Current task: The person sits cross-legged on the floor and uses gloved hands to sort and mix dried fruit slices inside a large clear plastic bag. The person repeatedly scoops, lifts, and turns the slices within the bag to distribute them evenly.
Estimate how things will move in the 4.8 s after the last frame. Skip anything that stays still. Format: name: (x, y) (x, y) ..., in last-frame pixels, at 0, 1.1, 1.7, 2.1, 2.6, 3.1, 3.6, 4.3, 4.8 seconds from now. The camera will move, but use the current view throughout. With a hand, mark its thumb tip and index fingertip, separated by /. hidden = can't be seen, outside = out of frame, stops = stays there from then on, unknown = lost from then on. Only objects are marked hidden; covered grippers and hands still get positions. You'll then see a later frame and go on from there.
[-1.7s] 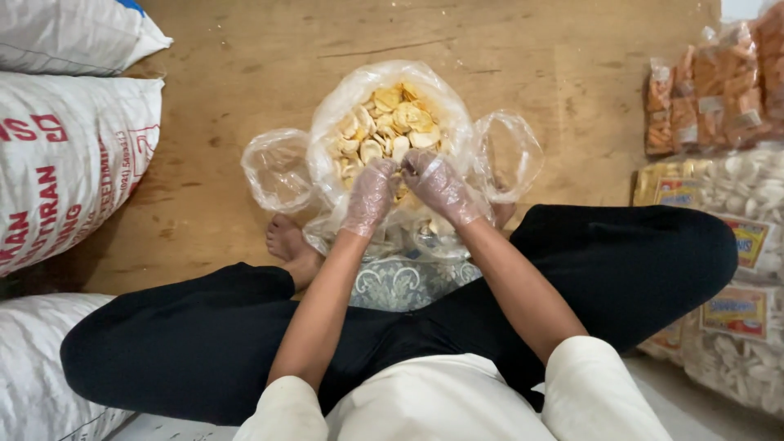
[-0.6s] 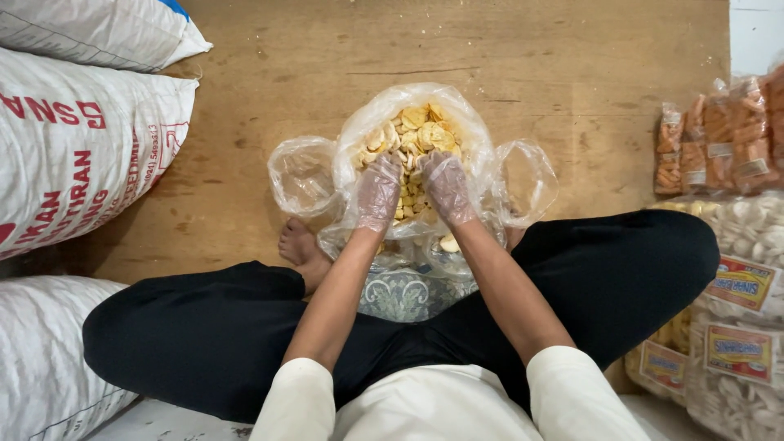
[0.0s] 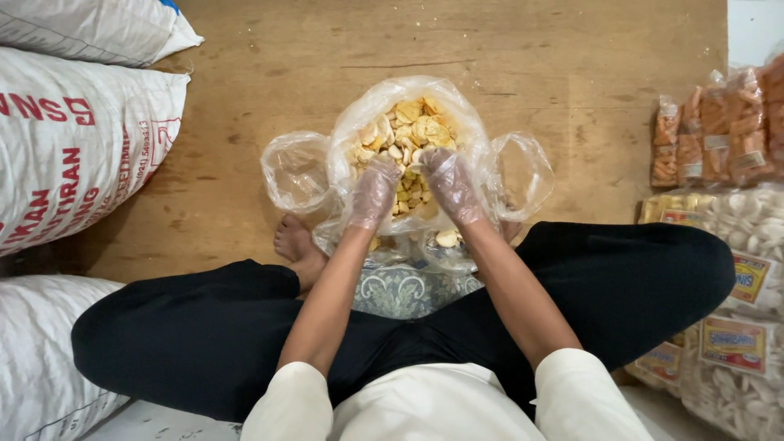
handful of pale round slices: (418, 158) (464, 210) (457, 214) hidden hidden hidden hidden hidden hidden
handful of pale round slices: hidden hidden hidden hidden hidden hidden (427, 158) (450, 176) (475, 210)
left hand: (386, 172)/(387, 180) (449, 225)/(451, 225) (453, 199)/(453, 199) (417, 174)/(421, 164) (408, 164)/(411, 160) (409, 173)/(409, 168) (420, 172)/(409, 170) (451, 192)/(443, 190) (468, 222)/(458, 212)
right hand: (419, 169)/(421, 167) (468, 208)/(474, 206) (450, 195)/(458, 195) (440, 168)/(443, 170) (431, 168)/(432, 162) (432, 159)/(436, 160) (435, 168)/(438, 164) (456, 181)/(459, 176) (478, 221)/(490, 214)

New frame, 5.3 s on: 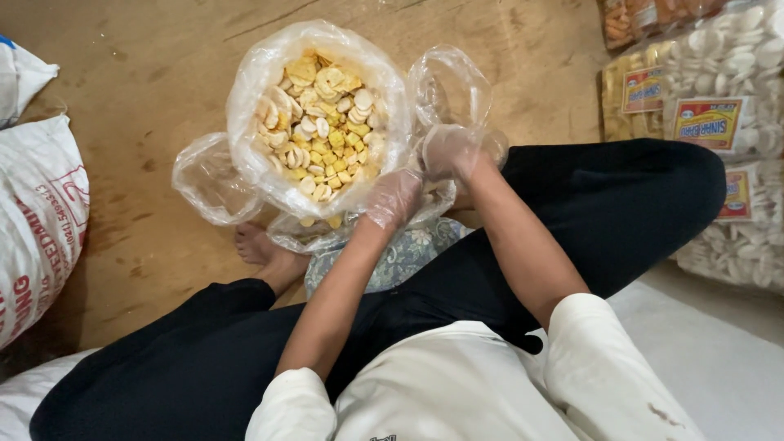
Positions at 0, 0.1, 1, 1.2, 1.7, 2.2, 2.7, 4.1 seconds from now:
handful of pale round slices: (425, 175) (425, 176) (412, 196) hidden hidden hidden hidden hidden
handful of pale round slices: hidden hidden hidden hidden hidden (317, 140) (315, 140) (353, 138)
left hand: (427, 198)/(421, 193) (429, 196)/(424, 192) (389, 165)/(389, 164) (361, 161)/(362, 162) (290, 168)/(297, 169) (304, 175)/(304, 176) (311, 174)/(296, 171) (343, 170)/(337, 169)
right hand: (415, 171)/(424, 163) (413, 170)/(422, 162) (386, 167)/(396, 161) (371, 159)/(372, 154) (343, 155)/(339, 153) (311, 167)/(315, 163) (329, 159)/(320, 148) (351, 149)/(356, 146)

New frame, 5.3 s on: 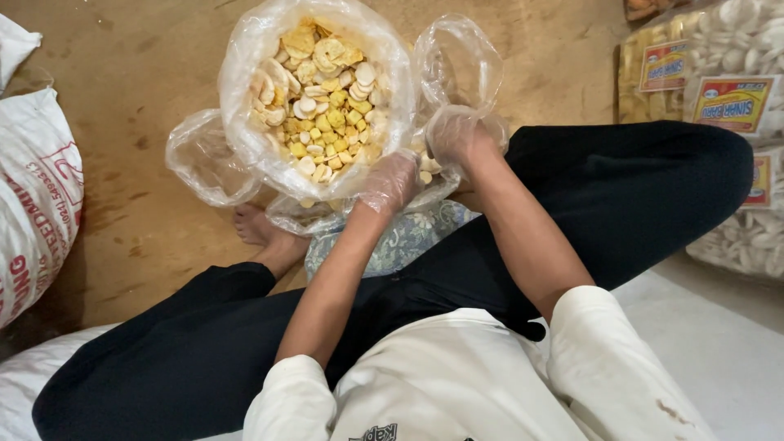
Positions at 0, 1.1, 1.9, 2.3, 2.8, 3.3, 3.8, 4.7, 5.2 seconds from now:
handful of pale round slices: hidden hidden hidden hidden hidden (334, 123) (368, 121) (413, 146) (410, 156)
left hand: (423, 178)/(416, 180) (329, 137)/(333, 137) (309, 143)/(312, 148) (271, 164)/(275, 168) (320, 149)/(322, 154) (330, 140)/(332, 145) (361, 139)/(365, 134) (396, 157)/(406, 153) (395, 145)/(401, 144)
right hand: (442, 137)/(448, 145) (355, 132)/(359, 130) (315, 144)/(320, 139) (310, 139)/(316, 134) (319, 137)/(325, 132) (342, 130)/(348, 124) (379, 125)/(376, 116) (415, 153)/(431, 128) (394, 142)/(406, 135)

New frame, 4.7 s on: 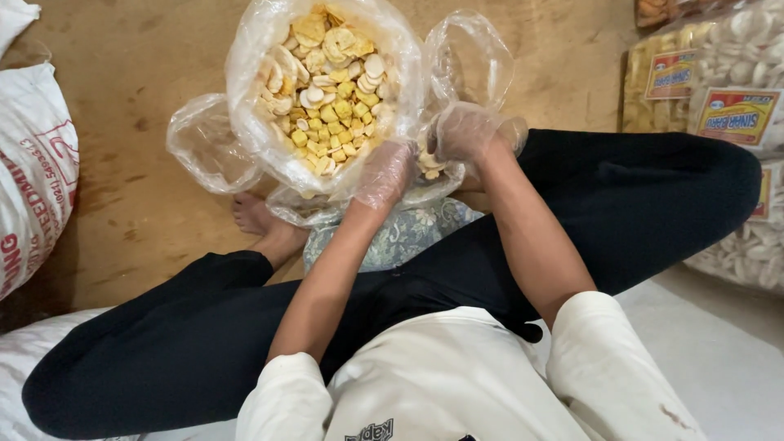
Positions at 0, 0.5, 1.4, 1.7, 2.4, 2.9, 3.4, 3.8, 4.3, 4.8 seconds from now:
handful of pale round slices: hidden hidden hidden hidden (305, 106) (311, 101) (349, 102) (395, 128) (437, 168) (437, 171)
left hand: (410, 170)/(420, 166) (411, 159)/(417, 158) (311, 105)/(319, 117) (303, 102)/(313, 108) (309, 107)/(318, 103) (313, 99)/(314, 100) (351, 108)/(340, 114) (390, 141)/(382, 137) (432, 174)/(431, 167) (430, 170)/(431, 161)
right hand: (430, 166)/(447, 143) (411, 157)/(423, 150) (338, 116)/(337, 110) (323, 109)/(324, 106) (319, 100)/(324, 104) (333, 106)/(333, 114) (357, 109)/(363, 105) (411, 135)/(417, 126) (434, 151)/(445, 141) (424, 148)/(434, 140)

